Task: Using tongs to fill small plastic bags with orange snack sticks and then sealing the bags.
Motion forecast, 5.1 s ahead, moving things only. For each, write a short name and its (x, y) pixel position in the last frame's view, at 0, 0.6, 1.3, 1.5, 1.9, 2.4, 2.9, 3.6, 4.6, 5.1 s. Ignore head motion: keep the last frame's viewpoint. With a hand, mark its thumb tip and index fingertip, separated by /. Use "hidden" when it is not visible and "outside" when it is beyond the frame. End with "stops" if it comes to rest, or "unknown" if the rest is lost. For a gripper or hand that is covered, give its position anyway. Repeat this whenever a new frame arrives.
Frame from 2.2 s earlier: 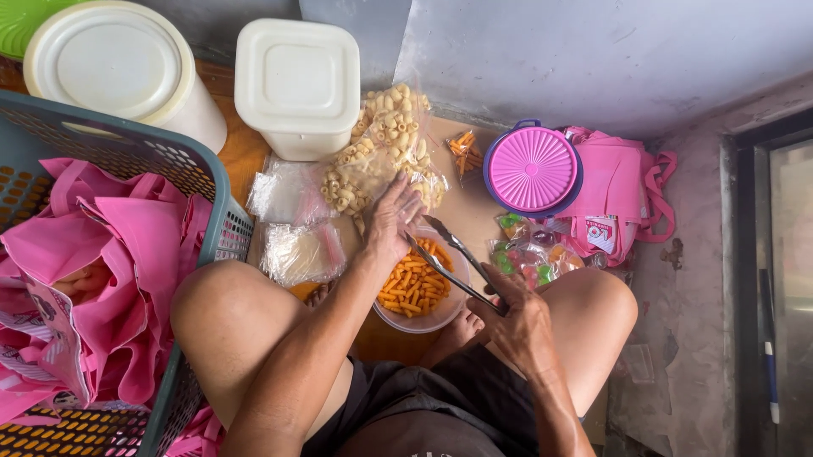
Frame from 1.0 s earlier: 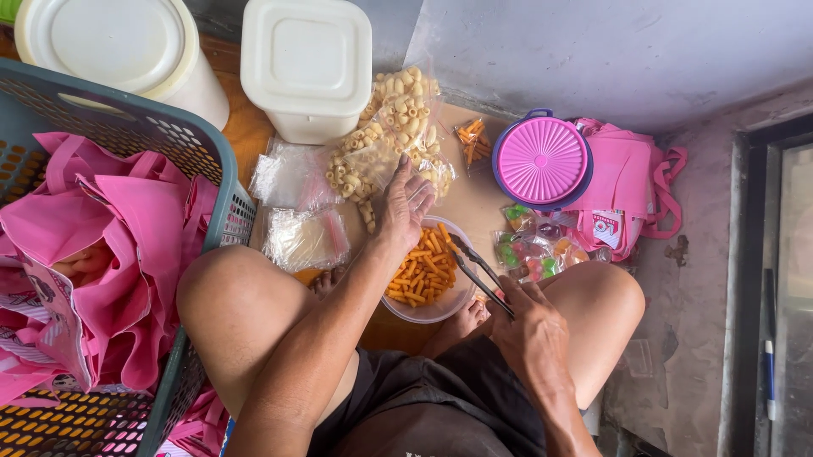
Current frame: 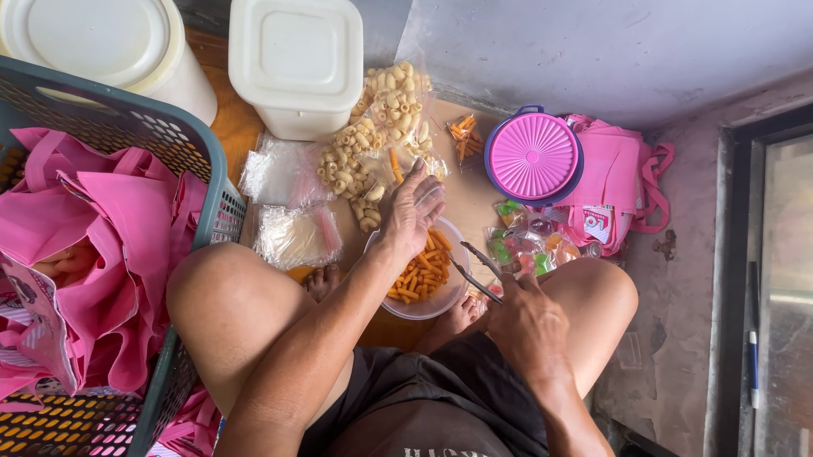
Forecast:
metal tongs: (481, 272) (463, 264) (464, 244) (463, 246) (469, 262) (479, 259) (459, 241) (450, 258) (476, 252) (481, 258)
small clear snack bag: (401, 168) (395, 168) (411, 182) (408, 176) (392, 168) (386, 168) (408, 179) (393, 169) (412, 177) (381, 171)
left hand: (418, 168)/(426, 171) (415, 162)/(420, 173) (412, 168)/(431, 186) (412, 167)/(419, 181) (407, 157)/(410, 168) (402, 156)/(405, 168) (431, 179)/(431, 189) (415, 162)/(414, 176) (434, 187)/(439, 188) (399, 158)/(404, 167)
right hand: (496, 303)/(509, 269) (470, 292)/(482, 279) (465, 271)/(480, 241) (469, 285)/(488, 248) (476, 291)/(488, 267) (490, 295)/(500, 270) (468, 276)/(481, 237) (461, 287)/(469, 276) (488, 292)/(499, 253) (491, 293)/(502, 260)

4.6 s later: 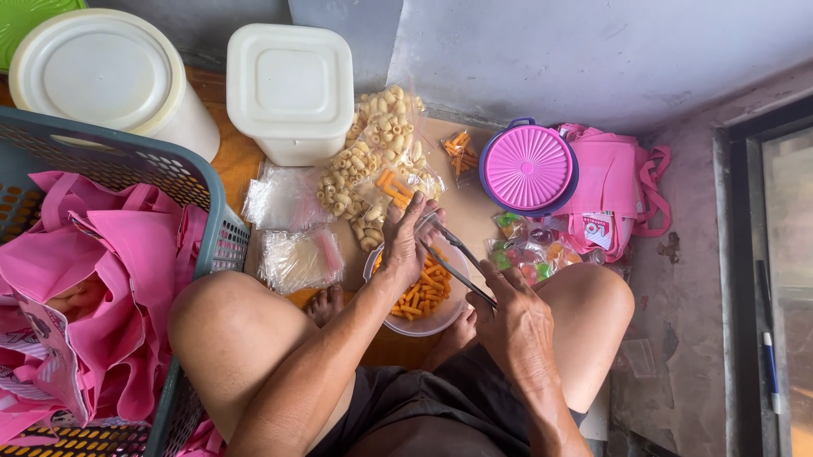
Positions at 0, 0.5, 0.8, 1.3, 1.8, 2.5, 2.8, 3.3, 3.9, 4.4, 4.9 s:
metal tongs: (461, 263) (468, 268) (443, 285) (470, 263) (471, 271) (462, 282) (459, 285) (453, 241) (444, 243) (449, 273) (468, 266)
small clear snack bag: (398, 192) (368, 188) (376, 187) (388, 192) (386, 190) (383, 187) (377, 185) (395, 187) (394, 193) (374, 188) (371, 187)
left hand: (419, 200)/(425, 201) (384, 174)/(392, 182) (389, 174)/(400, 180) (397, 185)/(409, 183) (376, 173)/(393, 174) (381, 172)/(396, 179) (381, 171)/(395, 177) (396, 179)/(413, 192) (404, 182)/(414, 193) (388, 172)/(398, 179) (380, 171)/(395, 180)
right hand: (475, 302)/(484, 263) (479, 303)/(489, 269) (456, 317)/(465, 302) (494, 302)/(498, 261) (493, 308)/(499, 275) (486, 306)/(486, 295) (480, 304)/(484, 297) (469, 277)/(472, 243) (456, 279)/(466, 243) (474, 290)/(472, 279) (488, 297)/(486, 271)

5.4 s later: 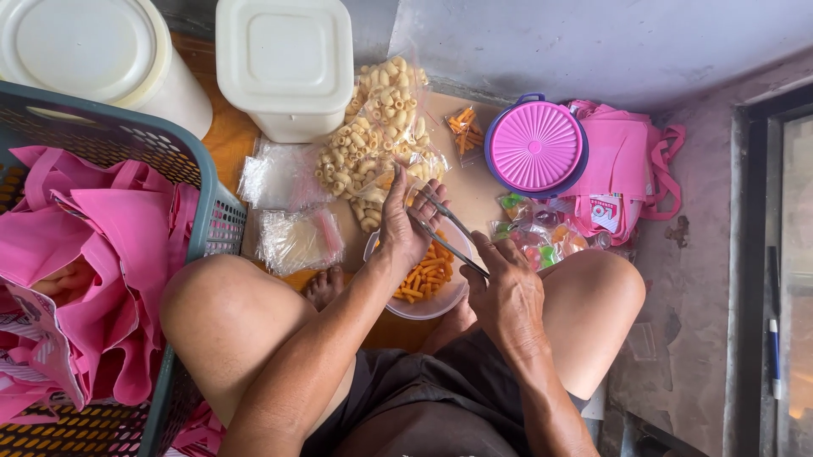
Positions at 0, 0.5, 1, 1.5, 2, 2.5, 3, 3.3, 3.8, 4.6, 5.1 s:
metal tongs: (448, 234) (454, 236) (476, 249) (450, 253) (467, 243) (451, 234) (459, 261) (447, 261) (454, 235) (462, 253) (441, 261)
small clear snack bag: (394, 182) (406, 180) (375, 175) (377, 173) (378, 175) (393, 177) (379, 174) (382, 175) (413, 181) (378, 176) (379, 176)
left hand: (396, 167)/(410, 180) (418, 174)/(423, 188) (383, 157)/(392, 171) (392, 158)/(403, 168) (389, 168)/(407, 165) (396, 161)/(409, 174) (390, 158)/(401, 165) (394, 159)/(407, 166) (437, 180)/(439, 187) (394, 160)/(405, 170) (374, 162)/(402, 172)
right hand: (461, 272)/(472, 233) (464, 271)/(476, 236) (485, 286)/(497, 248) (463, 281)/(471, 264) (491, 290)/(500, 250) (466, 274)/(477, 237) (475, 294)/(480, 263) (466, 291)/(468, 276) (469, 267)/(476, 236) (483, 281)/(487, 254) (460, 287)/(459, 272)

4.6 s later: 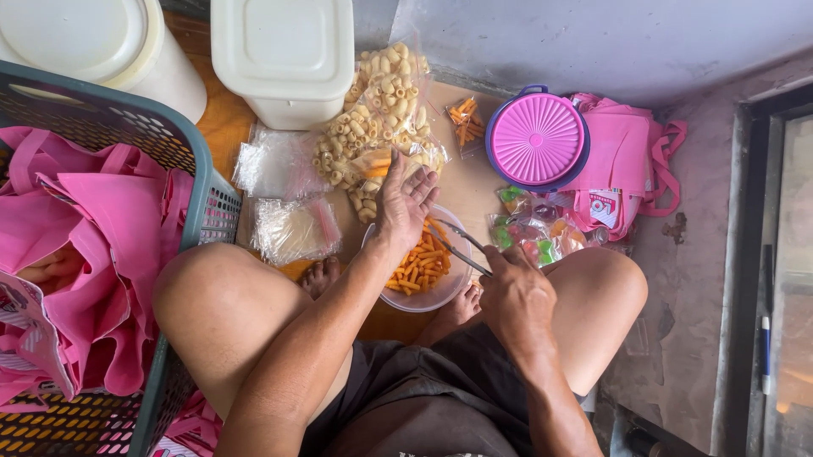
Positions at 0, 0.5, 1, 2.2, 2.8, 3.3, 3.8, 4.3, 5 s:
metal tongs: (464, 248) (441, 255) (466, 229) (442, 244) (483, 257) (469, 245) (470, 248) (460, 251) (472, 236)
small clear snack bag: (380, 168) (381, 167) (402, 173) (379, 166) (378, 168) (393, 173) (373, 167) (375, 166) (382, 173)
left hand: (397, 151)/(407, 161) (376, 152)/(404, 164) (425, 169)/(430, 178) (399, 150)/(409, 159) (393, 159)/(405, 157) (402, 156)/(415, 167) (392, 150)/(401, 161) (395, 151)/(405, 162) (401, 159)/(411, 168)
right hand: (484, 276)/(490, 249) (460, 281)/(459, 267) (481, 261)/(488, 229) (455, 270)/(460, 250) (503, 293)/(511, 261) (476, 287)/(491, 250) (491, 282)/(493, 252) (485, 272)/(476, 260) (485, 277)/(499, 235)

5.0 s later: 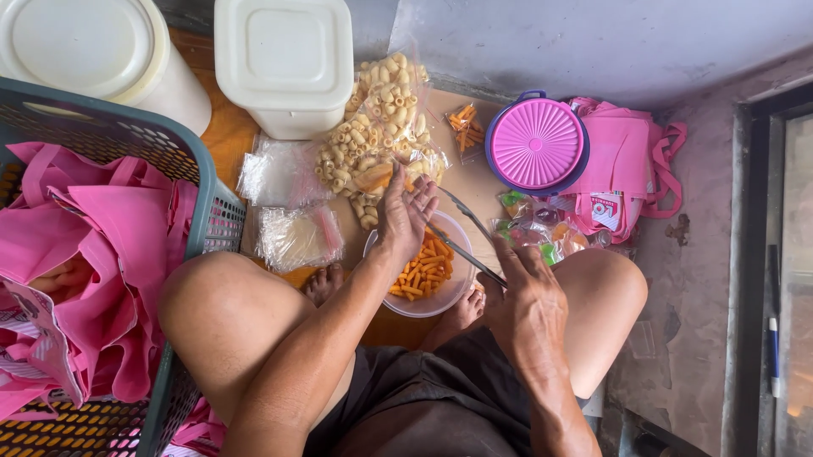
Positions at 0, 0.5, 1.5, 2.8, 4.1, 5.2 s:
metal tongs: (467, 237) (449, 247) (469, 238) (436, 280) stops
small clear snack bag: (379, 178) (378, 172) (416, 182) (408, 168) (450, 174) (466, 180)
left hand: (397, 163)/(407, 172) (391, 158)/(403, 166) (396, 162)/(418, 171) (440, 174)/(459, 188) (515, 127)/(510, 125) (526, 152)/(512, 111)
right hand: (481, 278)/(494, 235) (471, 269)/(473, 257) (490, 276)/(498, 237) (453, 195)/(451, 190) (546, 138)/(555, 118) (534, 146)/(552, 130)

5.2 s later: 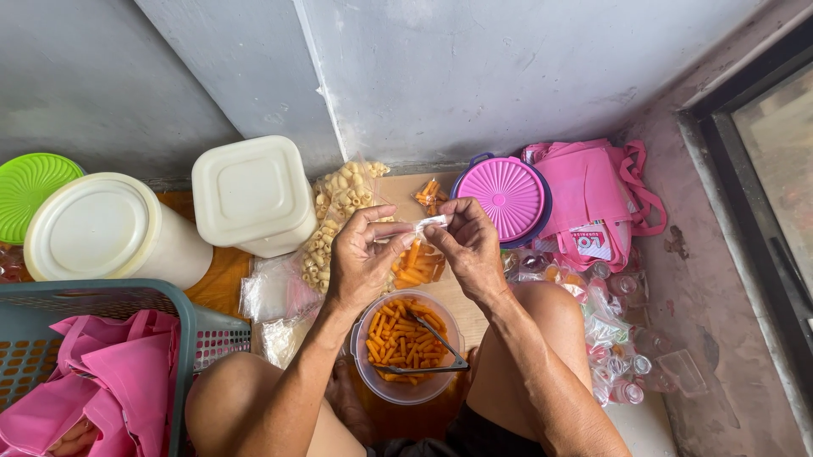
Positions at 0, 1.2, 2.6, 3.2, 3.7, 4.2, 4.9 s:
small clear snack bag: (417, 258) (415, 260) (409, 280) (417, 211) stops
left hand: (413, 239)/(395, 210) (409, 246)/(396, 209) (407, 250)/(406, 232) (333, 223)/(323, 212) (169, 215)/(175, 201) (69, 231)/(88, 211) (66, 238)/(86, 215)
right hand: (425, 230)/(438, 212) (426, 236)/(440, 220) (423, 270)/(425, 275) (443, 256)/(462, 244) (334, 320)/(333, 314) (290, 325)/(291, 326) (319, 324)/(318, 324)

